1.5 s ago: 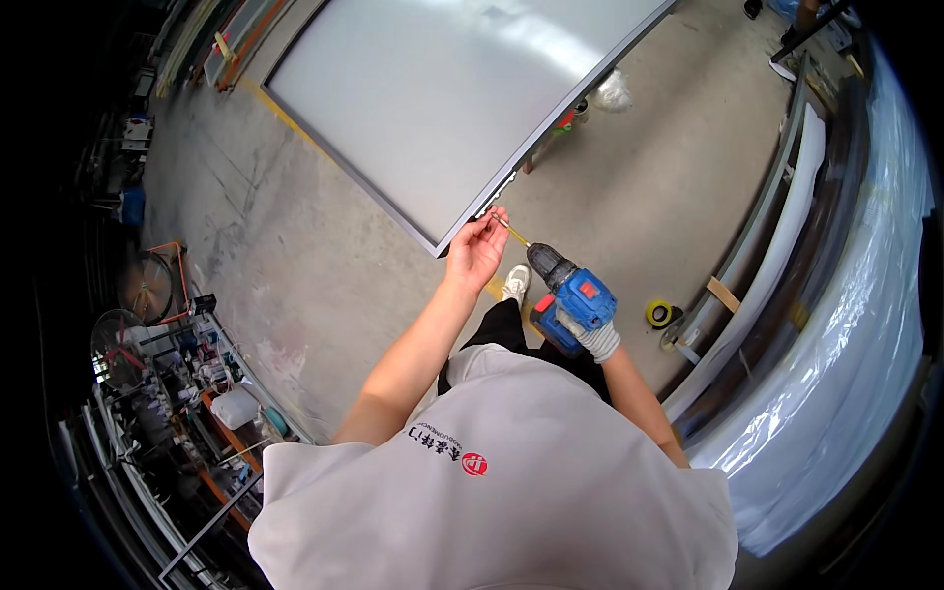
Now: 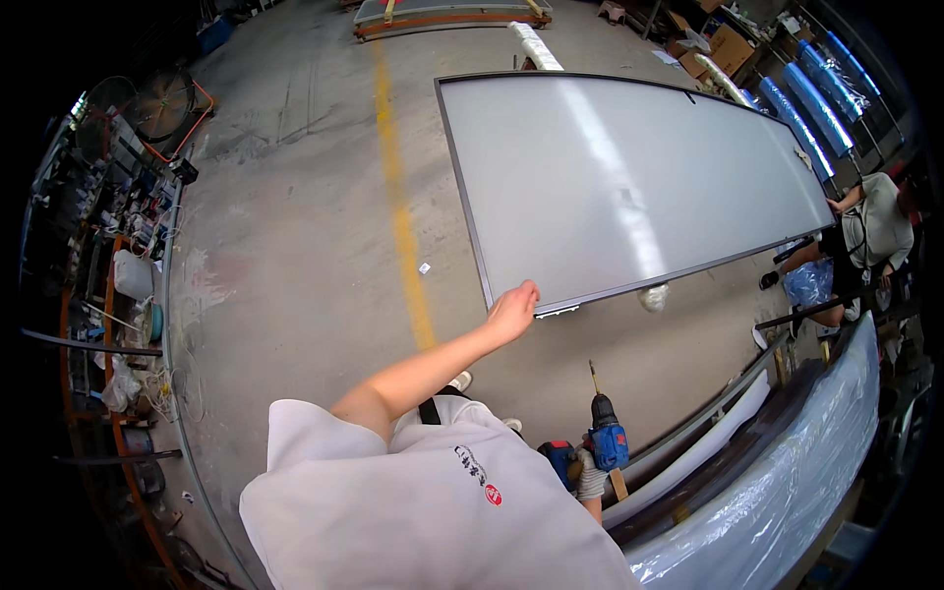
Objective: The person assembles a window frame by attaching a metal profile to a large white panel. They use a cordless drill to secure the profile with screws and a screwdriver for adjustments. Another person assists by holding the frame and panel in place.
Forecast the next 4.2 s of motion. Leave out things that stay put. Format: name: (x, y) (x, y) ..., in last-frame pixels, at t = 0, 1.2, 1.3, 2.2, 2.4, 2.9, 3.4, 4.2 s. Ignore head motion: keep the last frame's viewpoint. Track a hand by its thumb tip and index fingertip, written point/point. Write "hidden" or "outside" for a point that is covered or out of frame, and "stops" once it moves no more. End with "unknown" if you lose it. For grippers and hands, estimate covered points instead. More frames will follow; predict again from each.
blue cordless drill: (605, 440) (691, 478) (698, 481) (753, 439) (760, 438) (789, 403) (827, 294) (770, 201)
left hand: (533, 297)/(535, 300) (697, 373)/(713, 366) (705, 376)/(719, 372) (699, 340)/(694, 337) (679, 333)/(672, 327) (733, 348)/(727, 341) (799, 316)/(804, 288) (742, 236)/(746, 220)
right hand: (578, 451)/(583, 438) (653, 474)/(663, 467) (662, 475)/(671, 469) (723, 436)/(727, 434) (732, 436)/(736, 435) (762, 402)/(763, 399) (791, 301)/(794, 288) (752, 208)/(753, 207)

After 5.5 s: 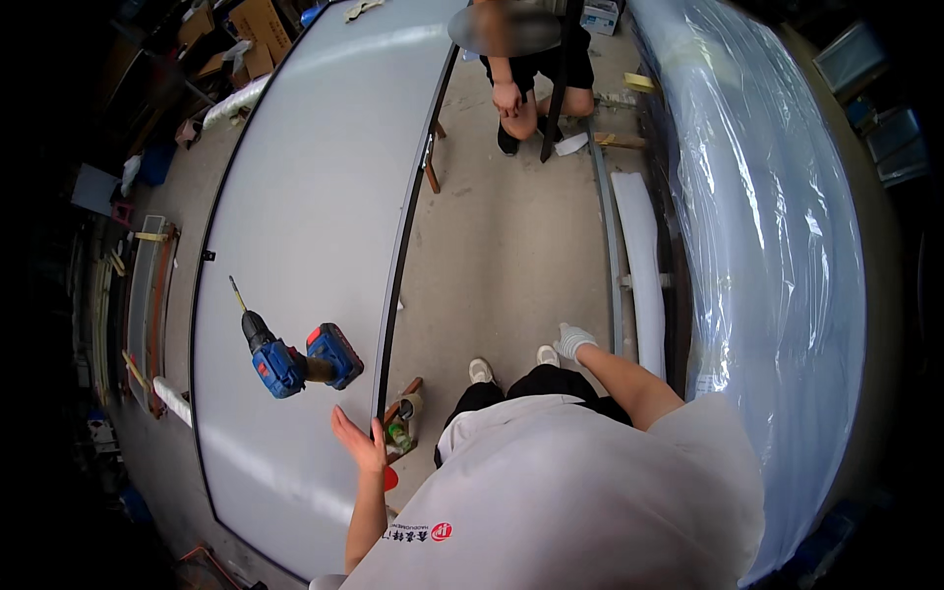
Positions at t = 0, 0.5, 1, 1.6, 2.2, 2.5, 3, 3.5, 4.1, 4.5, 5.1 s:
right hand: (555, 344)/(563, 332) (565, 343)/(574, 336) (562, 347)/(570, 340) (566, 354)/(574, 344) (595, 413)/(597, 417) (598, 413)/(596, 424) (607, 334)/(609, 332) (604, 346)/(603, 354) (577, 301)/(581, 302) (495, 168)/(491, 163) (494, 171)/(491, 173)

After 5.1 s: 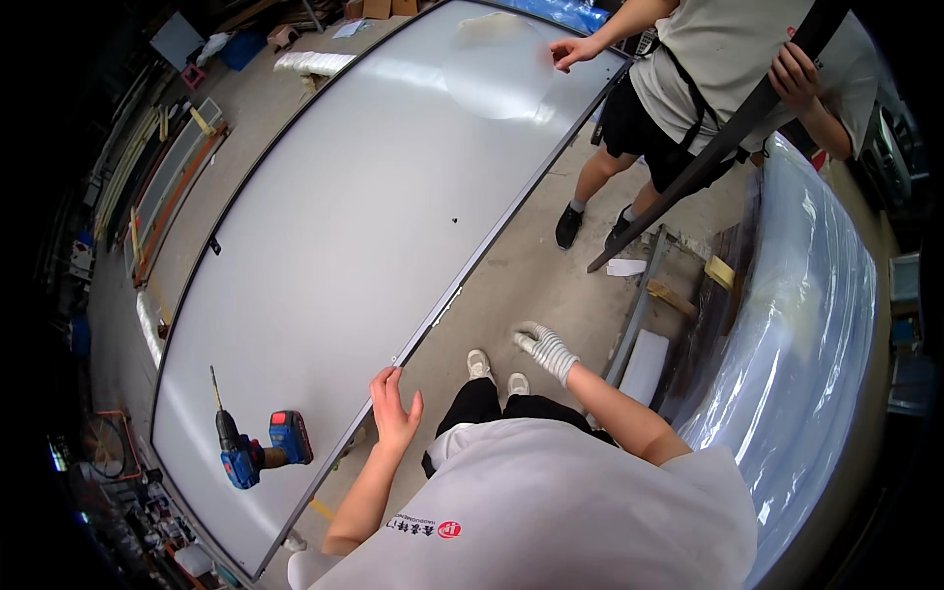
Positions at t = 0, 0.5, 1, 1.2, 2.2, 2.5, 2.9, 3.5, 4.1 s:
left hand: (415, 395)/(399, 370) (469, 310)/(462, 278) (498, 232)/(489, 229) (498, 227)/(487, 229) (516, 236)/(542, 204) (508, 235)/(534, 211) (498, 231)/(521, 211) (478, 234)/(496, 210) (458, 252)/(455, 242)
right hand: (514, 338)/(512, 332) (546, 300)/(547, 296) (688, 246)/(700, 239) (729, 284)/(751, 266) (682, 450)/(716, 462) (674, 446)/(708, 455) (675, 454)/(707, 462) (694, 473)/(704, 475) (701, 466)/(714, 464)

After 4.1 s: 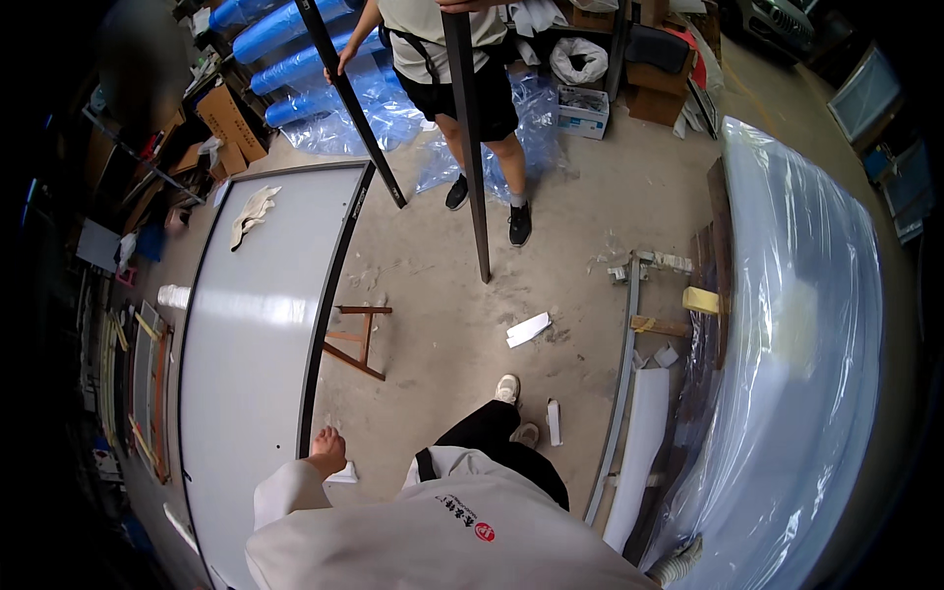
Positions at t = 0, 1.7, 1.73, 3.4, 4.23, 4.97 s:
dark metal profile frame: (342, 88) (342, 88) (342, 88) (342, 88) (378, 204) (310, 249)
left hand: (339, 454)/(335, 442) (565, 107)/(565, 110) (563, 106)/(562, 109) (536, 29)/(524, 15) outside unknown
right hand: (688, 537)/(706, 529) (727, 148)/(740, 134) (726, 146)/(739, 132) (522, 63)/(514, 71) (448, 107)/(443, 117) (487, 154)/(445, 157)

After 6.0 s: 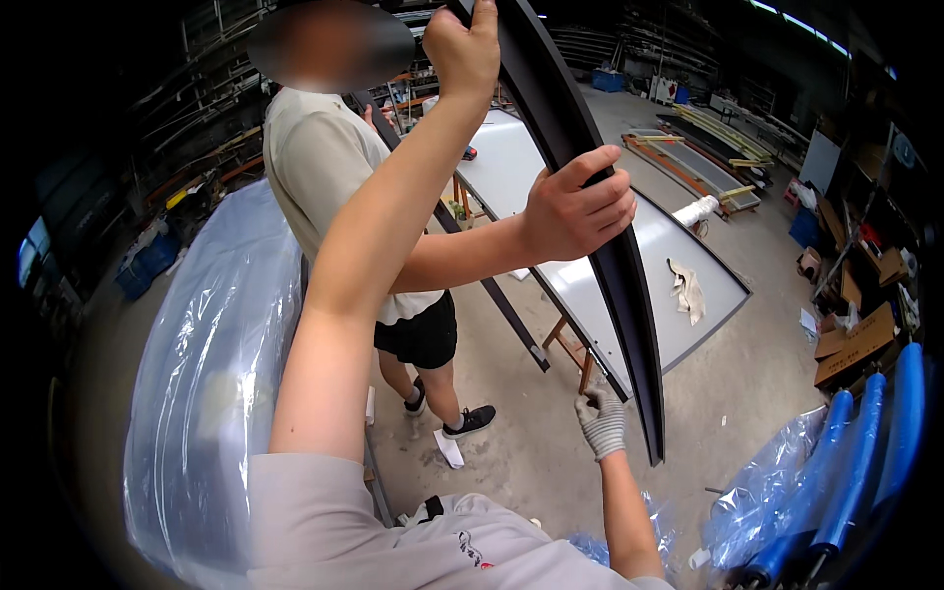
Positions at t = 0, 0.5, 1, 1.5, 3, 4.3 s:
dark metal profile frame: (583, 170) (559, 184) (566, 198) (508, 186) (476, 98) (540, 150)
left hand: outside/(474, 18) (492, 19)/(484, 34) (542, 25)/(532, 46) (509, 64)/(501, 71) (529, 47)/(490, 21) (532, 151)/(527, 142)
right hand: (582, 410)/(605, 384) (582, 394)/(616, 382) (542, 389)/(579, 382) (497, 370)/(527, 347) (622, 382)/(641, 374) (679, 185)/(724, 175)

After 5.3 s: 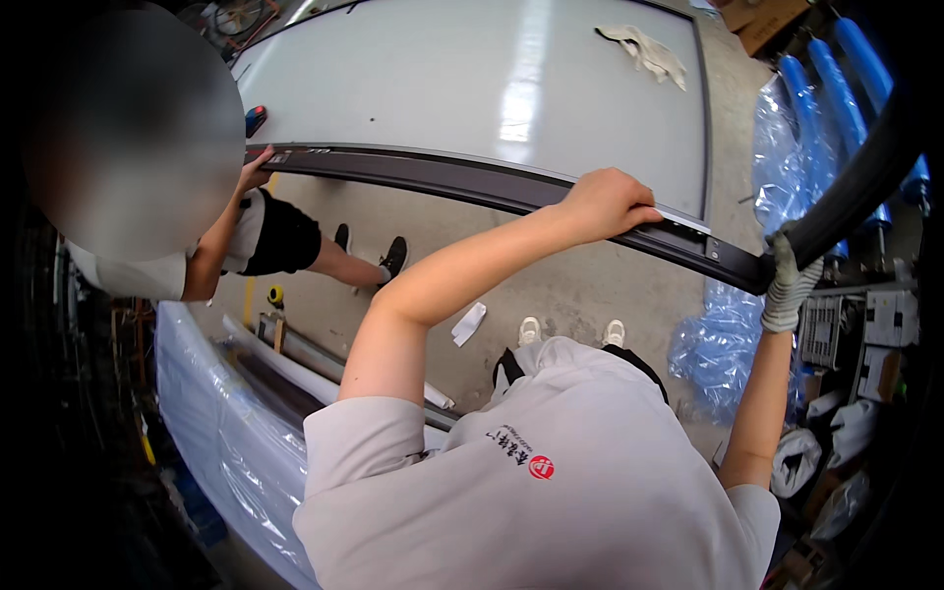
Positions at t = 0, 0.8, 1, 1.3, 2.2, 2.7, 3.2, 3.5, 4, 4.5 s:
dark metal profile frame: (479, 183) (435, 180) (440, 190) (505, 221) (525, 194) (523, 189) (531, 186) (519, 191) stops
left hand: (654, 221)/(645, 210) (653, 214)/(640, 212) (650, 232)/(635, 228) (642, 251)/(635, 242) (625, 217)/(622, 199) (629, 219)/(623, 201) (629, 219)/(625, 199) (628, 220)/(625, 201) (624, 216)/(622, 200) (624, 213)/(626, 198)
right hand: (782, 235)/(788, 228) (773, 238)/(780, 233) (759, 261)/(767, 255) (742, 264)/(751, 261) (702, 231)/(711, 229) (710, 232)/(717, 230) (663, 241)/(677, 220) (649, 229)/(663, 213) stops

